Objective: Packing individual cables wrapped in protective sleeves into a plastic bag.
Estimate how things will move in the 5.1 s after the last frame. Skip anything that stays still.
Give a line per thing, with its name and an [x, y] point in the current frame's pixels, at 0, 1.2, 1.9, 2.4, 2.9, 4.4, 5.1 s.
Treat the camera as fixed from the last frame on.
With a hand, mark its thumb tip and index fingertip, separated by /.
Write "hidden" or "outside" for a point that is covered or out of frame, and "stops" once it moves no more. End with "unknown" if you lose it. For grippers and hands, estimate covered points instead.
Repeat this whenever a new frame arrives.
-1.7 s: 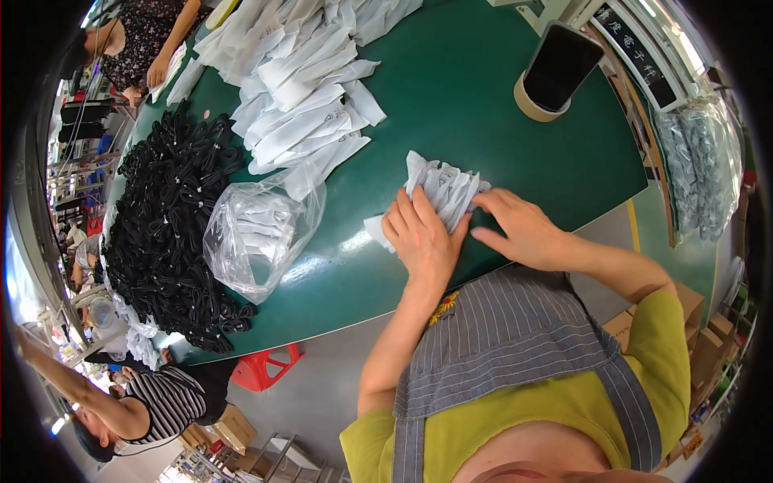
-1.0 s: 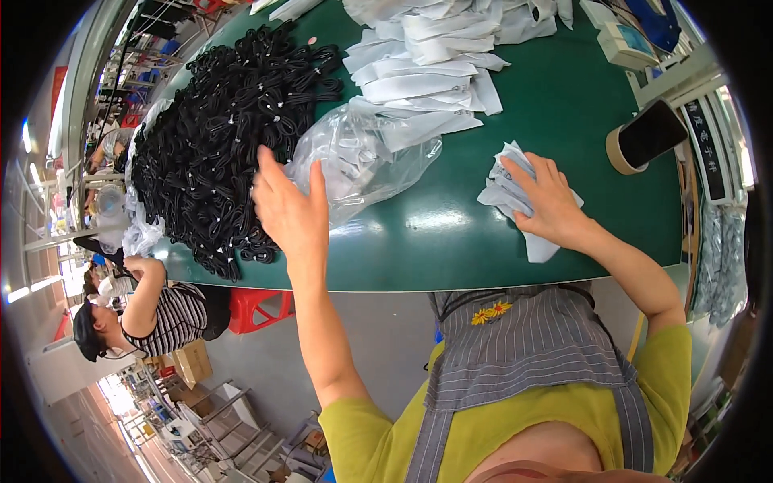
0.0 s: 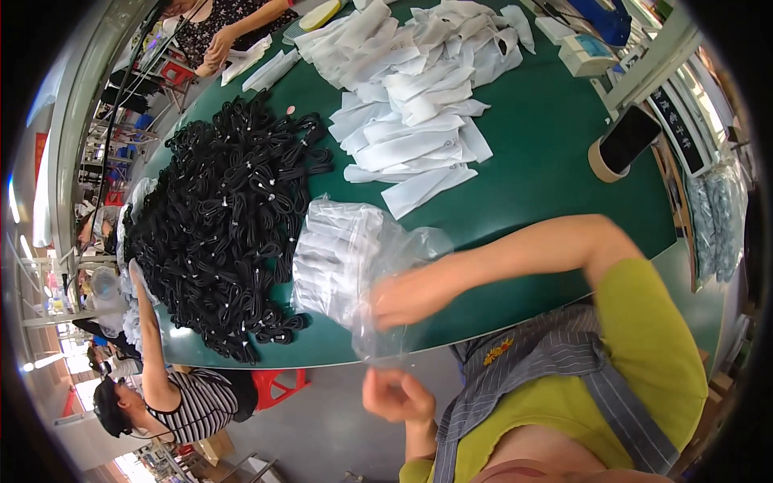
clear plastic bag of sleeved cables: [356, 268] [353, 250] stops
bunch of white-sleeved cables: hidden [435, 77] [510, 244] [500, 245] [504, 250] [528, 236] [528, 225]
left hand: [402, 367]/[392, 360] [415, 91]/[407, 100] [470, 228]/[471, 238] [514, 286]/[520, 266] [525, 291]/[528, 272] [540, 261]/[522, 225] [370, 252]/[349, 233]
right hand: [380, 314]/[372, 305] [521, 38]/[516, 38] [512, 183]/[510, 175] [538, 259]/[530, 248] [533, 243]/[523, 229] [561, 231]/[551, 220] [535, 244]/[526, 189]

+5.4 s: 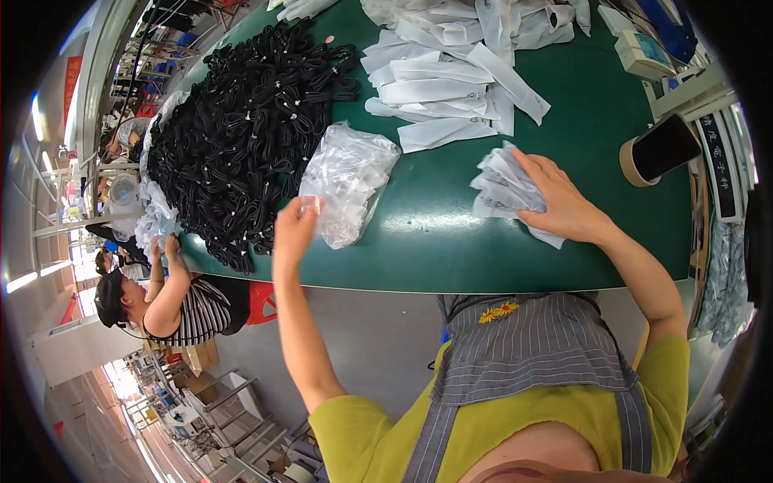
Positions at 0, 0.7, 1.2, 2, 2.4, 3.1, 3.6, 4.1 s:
clear plastic bag of sleeved cables: [348, 181] [361, 213] [379, 211] [369, 202] stops
bunch of white-sleeved cables: [516, 193] [421, 238] [372, 188] hidden hidden hidden hidden hidden
bunch of white-sleeved cables: hidden hidden hidden [438, 105] [471, 130] [514, 194] [510, 192] [507, 217]
left hand: [314, 200]/[316, 205] [363, 286]/[361, 264] [396, 285]/[394, 264] [445, 154]/[436, 130] [454, 188]/[463, 172] [525, 249]/[540, 225] [527, 249]/[538, 230] [525, 254]/[530, 236]
right hand: [525, 214]/[516, 147] [420, 257]/[392, 202] [351, 185]/[339, 153] [440, 108]/[420, 64] [492, 131]/[463, 88] [565, 222]/[558, 212] [539, 211]/[532, 195] [481, 213]/[490, 208]

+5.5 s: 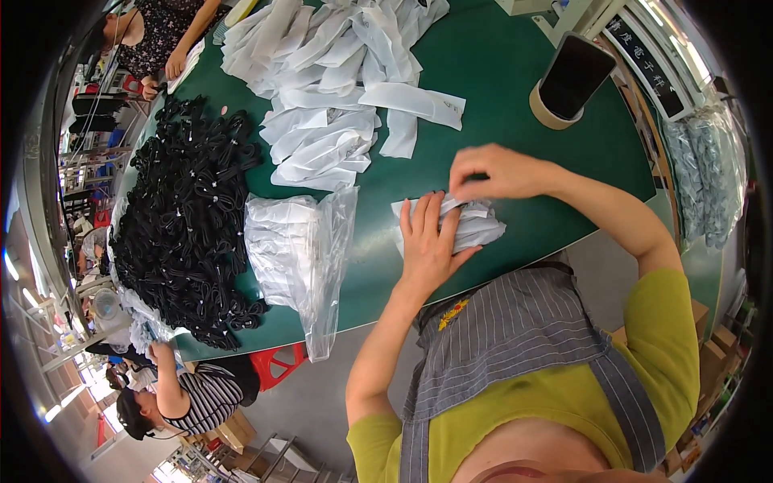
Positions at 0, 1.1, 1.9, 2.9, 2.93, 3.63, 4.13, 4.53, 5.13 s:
clear plastic bag of sleeved cables: [298, 256] [298, 256] [298, 256] [300, 275] [301, 273] [320, 249] [318, 248] [317, 249] [338, 250]
bunch of white-sleeved cables: [449, 223] [443, 204] [446, 215] [320, 280] [320, 279] hidden hidden hidden hidden
left hand: [475, 246]/[456, 208] [475, 250]/[432, 222] [422, 270]/[407, 238] [357, 311]/[348, 295] [359, 306]/[351, 290] [311, 289]/[290, 274] [287, 297]/[272, 289] [316, 307]/[343, 281] [378, 306]/[393, 311]
right hand: [471, 200]/[457, 190] [460, 234]/[461, 170] [474, 234]/[433, 196] [323, 311]/[288, 274] [325, 306]/[288, 272] [348, 296]/[303, 275] [341, 303]/[298, 273] [330, 305]/[294, 277] [358, 295]/[318, 260]

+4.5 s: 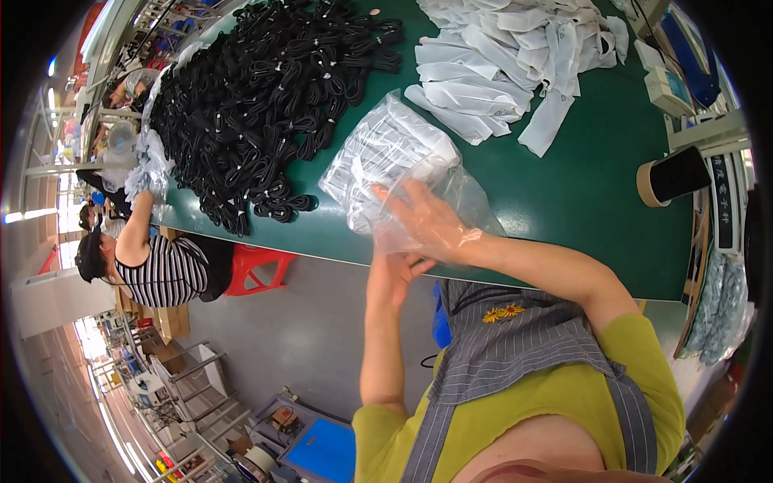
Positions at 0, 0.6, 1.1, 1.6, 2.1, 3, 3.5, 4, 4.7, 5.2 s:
clear plastic bag of sleeved cables: [401, 179] [424, 190] [431, 196] [420, 202] [419, 203] [407, 204] [405, 204] [405, 205] [404, 198] [399, 202]
left hand: [375, 229]/[408, 222] [438, 261]/[445, 274] [457, 261]/[465, 271] [446, 273]/[459, 276] [457, 277]/[466, 279] [348, 186]/[337, 183] [356, 188]/[336, 181] [353, 185]/[333, 179] [392, 275]/[411, 278] [456, 261]/[469, 271]
right hand: [391, 235]/[376, 187] [426, 240]/[411, 185] [418, 239]/[397, 198] [424, 225]/[395, 203] [427, 244]/[422, 235] [399, 210]/[402, 200] [405, 198]/[398, 184] [404, 199]/[402, 186] [423, 235]/[418, 237] [425, 264]/[416, 268]

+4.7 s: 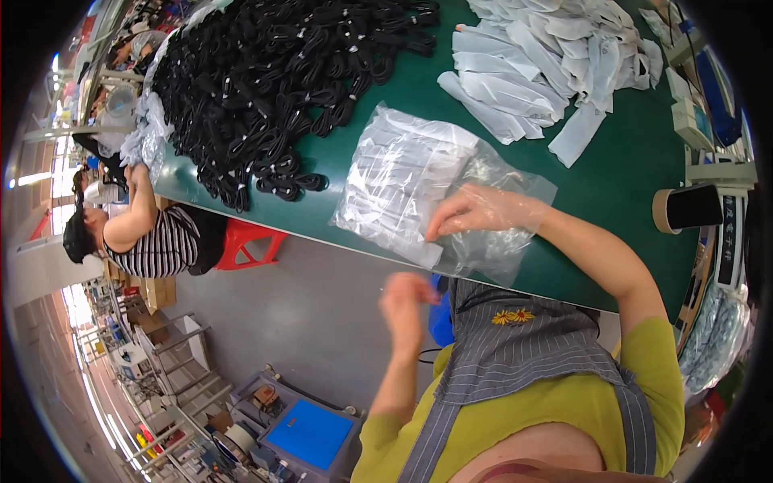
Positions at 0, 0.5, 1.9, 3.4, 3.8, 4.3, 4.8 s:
clear plastic bag of sleeved cables: [425, 191] [418, 195] [401, 138] [401, 138] [401, 138] [401, 138] [430, 136]
bunch of white-sleeved cables: hidden hidden [502, 107] [569, 169] stops
left hand: [403, 271]/[422, 275] [470, 262]/[482, 273] [500, 144]/[483, 108] [301, 109]/[279, 92] [312, 113]/[293, 94] [513, 227]/[536, 203] [435, 190]/[439, 186]
right hand: [442, 233]/[434, 234] [437, 262]/[427, 264] [487, 91]/[482, 72] [587, 230]/[606, 226] [703, 386]/[708, 377] unknown

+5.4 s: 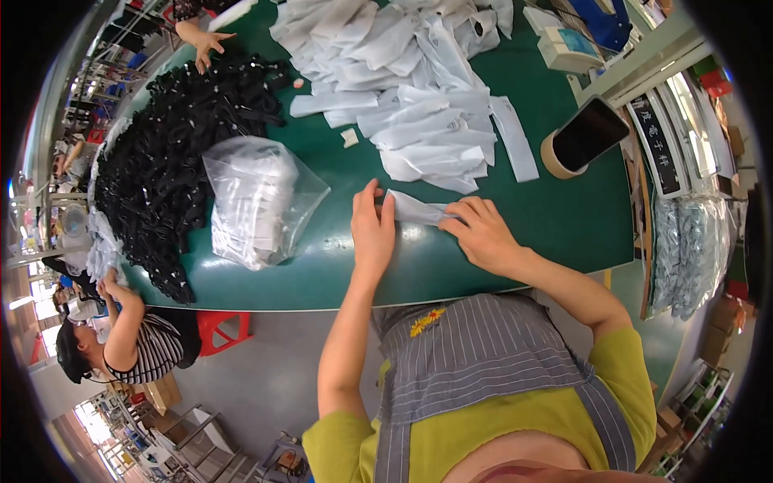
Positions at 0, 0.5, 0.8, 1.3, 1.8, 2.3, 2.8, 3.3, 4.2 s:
bunch of white-sleeved cables: [423, 210] [428, 229] [423, 264] [420, 241] [433, 243] [439, 235] [456, 233] [451, 236] [411, 231]
left hand: [387, 200]/[378, 187] [384, 226]/[389, 223] [377, 252]/[382, 247] [428, 270]/[439, 248] [440, 261]/[444, 243] [449, 264]/[449, 231] [455, 269]/[455, 220] [453, 265]/[449, 211] [284, 194]/[277, 207]
right hand: [460, 231]/[442, 219] [406, 181]/[395, 164] [396, 196]/[392, 195] [458, 246]/[447, 224] [456, 217]/[453, 205] [471, 213]/[459, 199] [475, 190]/[467, 174] [472, 235]/[455, 202] [441, 263]/[418, 197]

